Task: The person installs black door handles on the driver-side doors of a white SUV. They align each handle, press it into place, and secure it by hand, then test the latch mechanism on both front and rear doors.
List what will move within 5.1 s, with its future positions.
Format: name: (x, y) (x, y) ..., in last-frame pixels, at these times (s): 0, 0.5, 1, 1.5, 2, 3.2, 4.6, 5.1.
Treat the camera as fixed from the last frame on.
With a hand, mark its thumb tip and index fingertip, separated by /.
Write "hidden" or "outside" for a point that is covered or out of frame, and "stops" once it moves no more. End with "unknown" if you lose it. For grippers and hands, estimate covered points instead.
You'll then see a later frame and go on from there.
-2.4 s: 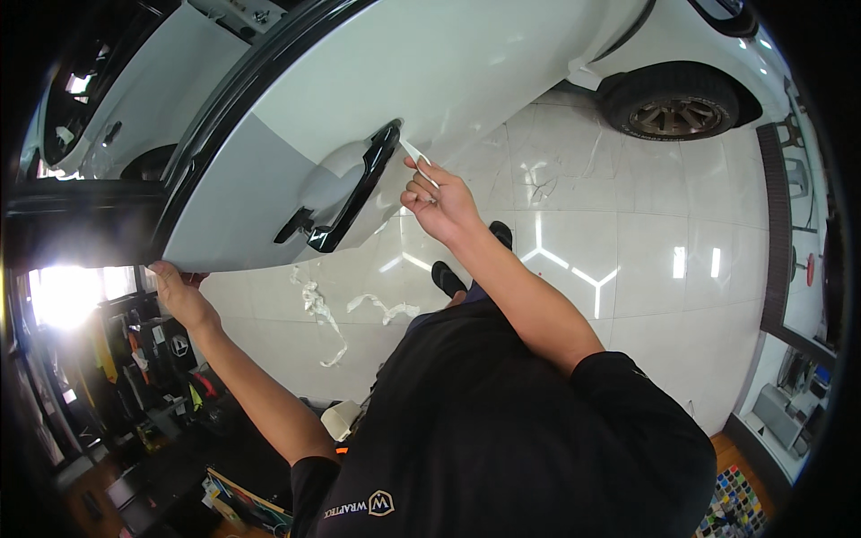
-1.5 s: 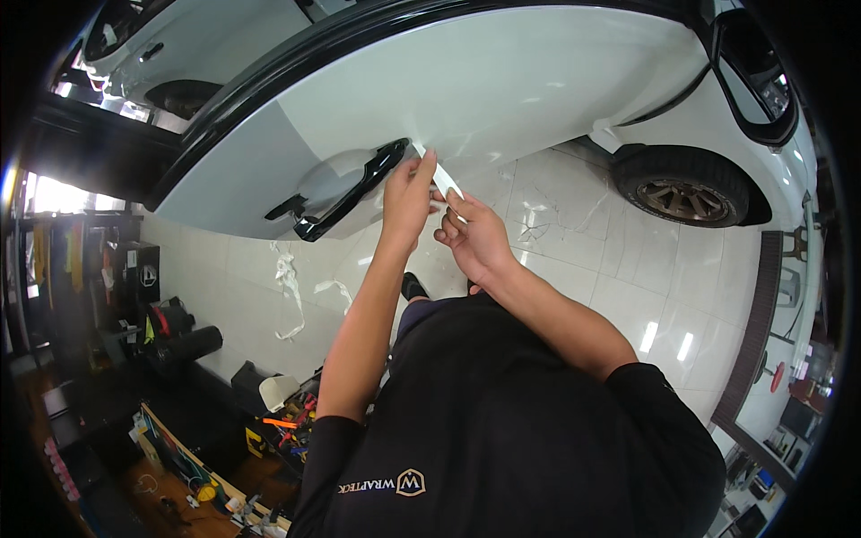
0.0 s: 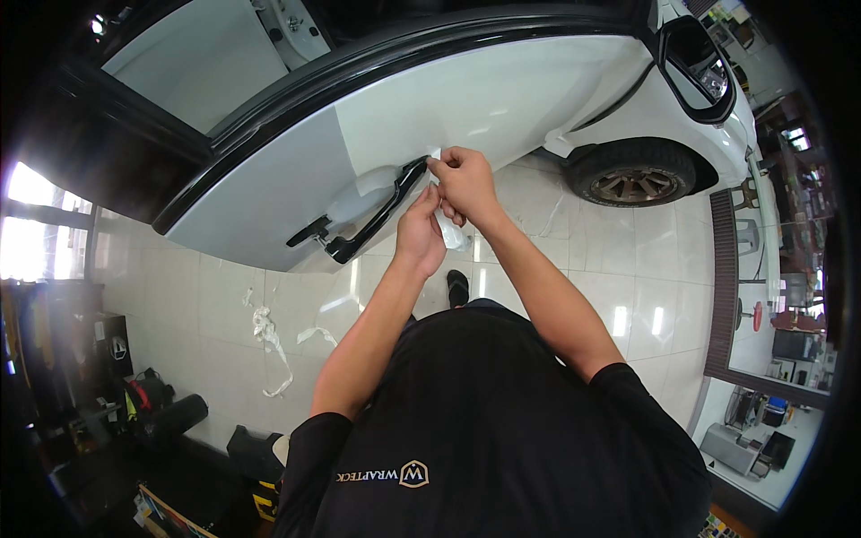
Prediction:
white car front door: (397, 121) (397, 121) (397, 121) (397, 121) (397, 121) (397, 121) (363, 113) (381, 117)
white vinyl film strip: (448, 222) (440, 197) (437, 190) (435, 199) (439, 209) (439, 270) (335, 319) (289, 319)
small vinyl film patch: (374, 183) (374, 183) (374, 183) (374, 183) (374, 183) (374, 183) (360, 162) (373, 159)
left hand: (435, 186)/(446, 191) (442, 204)/(459, 203) (445, 222)/(464, 217) (431, 230)/(457, 224) (417, 176)/(433, 184) (420, 230)/(441, 226) (341, 313)/(342, 308) (280, 317)/(283, 319)
right hand: (431, 158)/(434, 171) (438, 174)/(445, 182) (441, 201)/(449, 204) (444, 218)/(447, 219) (452, 237)/(456, 235) (403, 191)/(421, 200) (377, 151)/(393, 147) (399, 150)/(405, 148)

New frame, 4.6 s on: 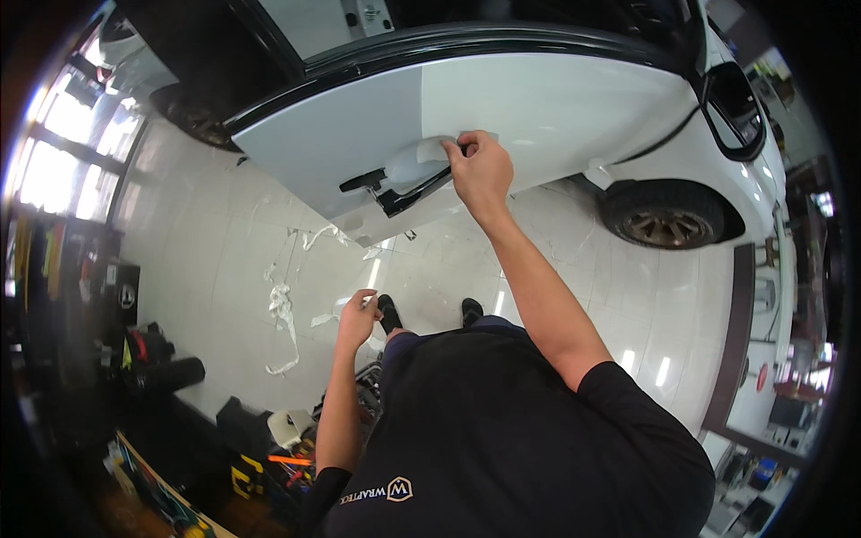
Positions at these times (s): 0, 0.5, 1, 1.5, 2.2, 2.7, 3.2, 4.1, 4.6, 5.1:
white car front door: (437, 108) (453, 115) (461, 116) (469, 113) (473, 114) (478, 114) (478, 112) (475, 112) (467, 122) (441, 128)
white vinyl film strip: (367, 303) (314, 298) (309, 294) (308, 291) (315, 288) (307, 302) hidden hidden hidden hidden
small vinyl film patch: (435, 149) (447, 148) (447, 152) (452, 148) (452, 147) (454, 148) (454, 144) (450, 146) stops
left hand: (375, 297)/(375, 293) (306, 294)/(308, 297) (300, 299)/(304, 287) (303, 298)/(300, 280) (303, 299)/(307, 283) (305, 310)/(308, 299) (310, 299)/(313, 286) (315, 296)/(320, 282) (305, 281)/(314, 264) (346, 222)/(357, 198)
right hand: (449, 144)/(463, 144) (469, 147)/(475, 147) (463, 155)/(482, 157) (474, 152)/(487, 153) (478, 155)/(482, 154) (479, 154)/(491, 153) (480, 148)/(485, 151) (472, 150)/(484, 153) (474, 157)/(480, 161) (475, 151)/(473, 150)

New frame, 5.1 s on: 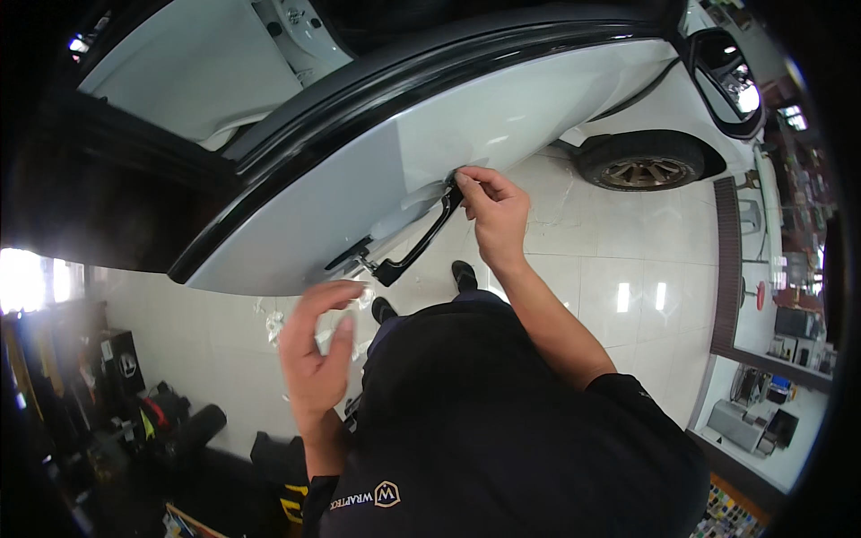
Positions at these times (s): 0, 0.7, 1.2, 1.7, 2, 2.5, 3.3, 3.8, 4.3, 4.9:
white car front door: (410, 145) (384, 145) (392, 137) (395, 137) (395, 137) (397, 135) (408, 139) stops
left hand: (345, 320)/(349, 291) (162, 287)/(154, 259) (166, 286)/(175, 236) (175, 284)/(185, 240) (174, 281)/(188, 237) (182, 272)/(188, 235) (431, 216)/(429, 218) (429, 184)/(430, 201) (423, 188)/(423, 197) (418, 194)/(425, 205)
right hand: (461, 178)/(458, 174) (456, 182)/(455, 177) (455, 180)/(452, 176) (452, 179)/(454, 177) (449, 175)/(452, 173) (451, 176)/(452, 177) (443, 182)/(448, 175) (442, 199)/(441, 186) (456, 211)/(452, 195) (448, 202)/(447, 188)

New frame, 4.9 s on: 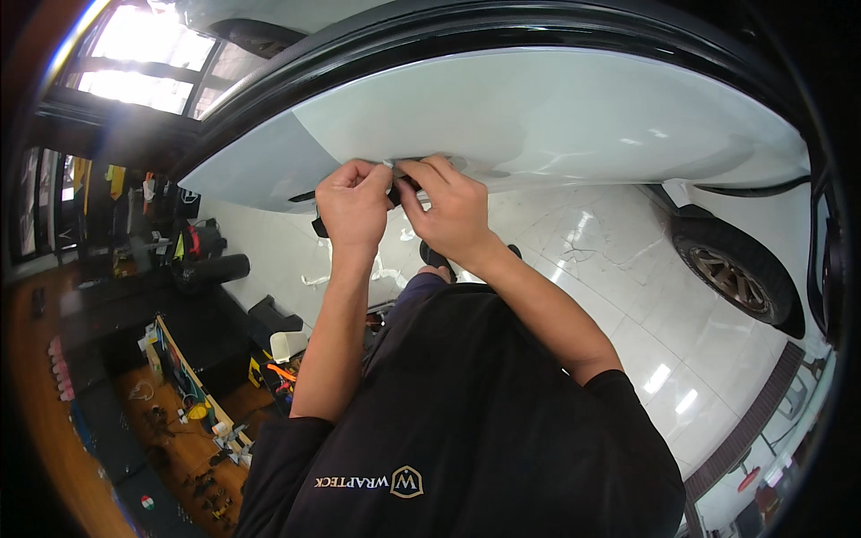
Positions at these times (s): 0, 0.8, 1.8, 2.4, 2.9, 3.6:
small vinyl film patch: (391, 167) (392, 163) (388, 182) (410, 174) stops
left hand: (382, 165)/(386, 178) (338, 236)/(339, 239) (364, 185)/(367, 183) (403, 175)/(401, 202) (404, 178)/(400, 196) (399, 185)/(396, 202)
right hand: (406, 184)/(405, 170) (407, 158)/(420, 163) (404, 185)/(418, 199) (408, 198)/(416, 200) (413, 200)/(422, 203) (421, 202)/(428, 202)

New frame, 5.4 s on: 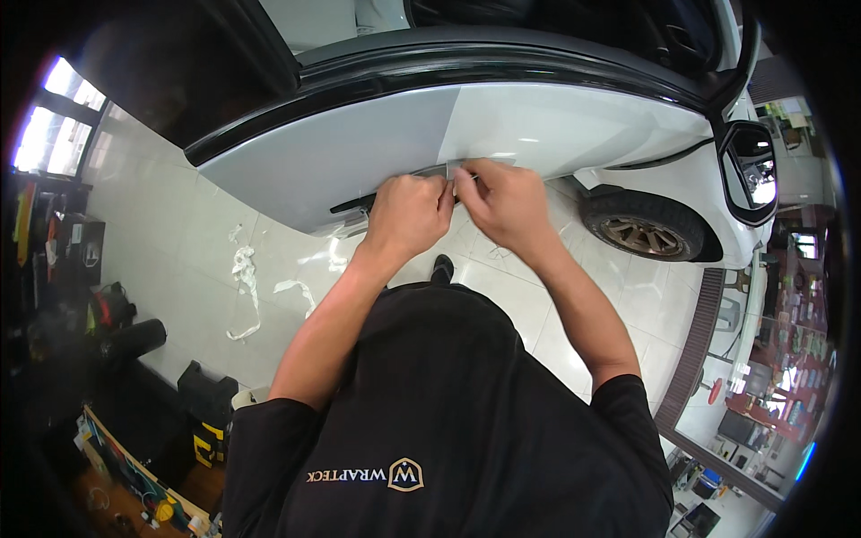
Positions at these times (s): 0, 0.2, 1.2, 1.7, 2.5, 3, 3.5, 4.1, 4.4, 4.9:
left hand: (449, 189)/(437, 203) (448, 188)/(439, 198) (458, 199)/(442, 210) (454, 205)/(438, 213) (443, 180)/(435, 193) (439, 164)/(437, 174) (426, 167)/(415, 176) (434, 173)/(413, 167) (431, 180)/(420, 186) (432, 190)/(424, 199)
right hand: (455, 179)/(466, 175) (446, 164)/(462, 177) (457, 185)/(471, 188) (457, 191)/(465, 191) (455, 193)/(468, 193) (442, 197)/(456, 192) (456, 198)/(464, 190) (480, 131)/(481, 131) stops

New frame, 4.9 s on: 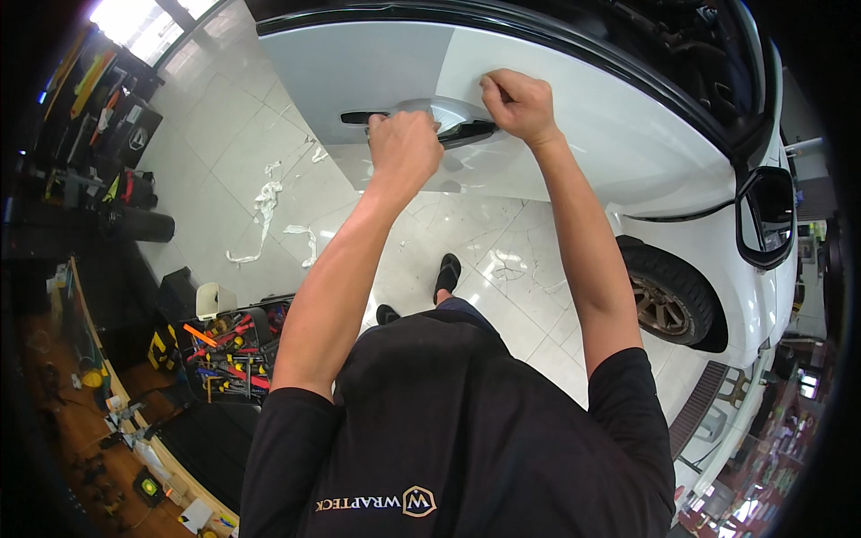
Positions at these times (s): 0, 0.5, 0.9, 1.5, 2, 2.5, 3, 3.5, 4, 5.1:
small vinyl film patch: (452, 114) (454, 115) (452, 115) (448, 122) (445, 125) (443, 125) (436, 121) (437, 117) (395, 107) hidden
left hand: (433, 129)/(425, 138) (435, 129)/(428, 136) (431, 134)/(430, 136) (426, 150)/(427, 147) (417, 155)/(416, 154) (410, 154)/(411, 155) (392, 148)/(402, 146) (387, 144)/(397, 141) (333, 120)/(345, 113) (308, 299)/(311, 292)
right hand: (486, 83)/(487, 86) (484, 82)/(486, 83) (484, 83)/(485, 85) (484, 88)/(485, 90) (488, 89)/(488, 92) (491, 93)/(490, 94) (495, 91)/(493, 91) (497, 91)/(494, 89) (498, 88)/(491, 88) (475, 145)/(468, 150)

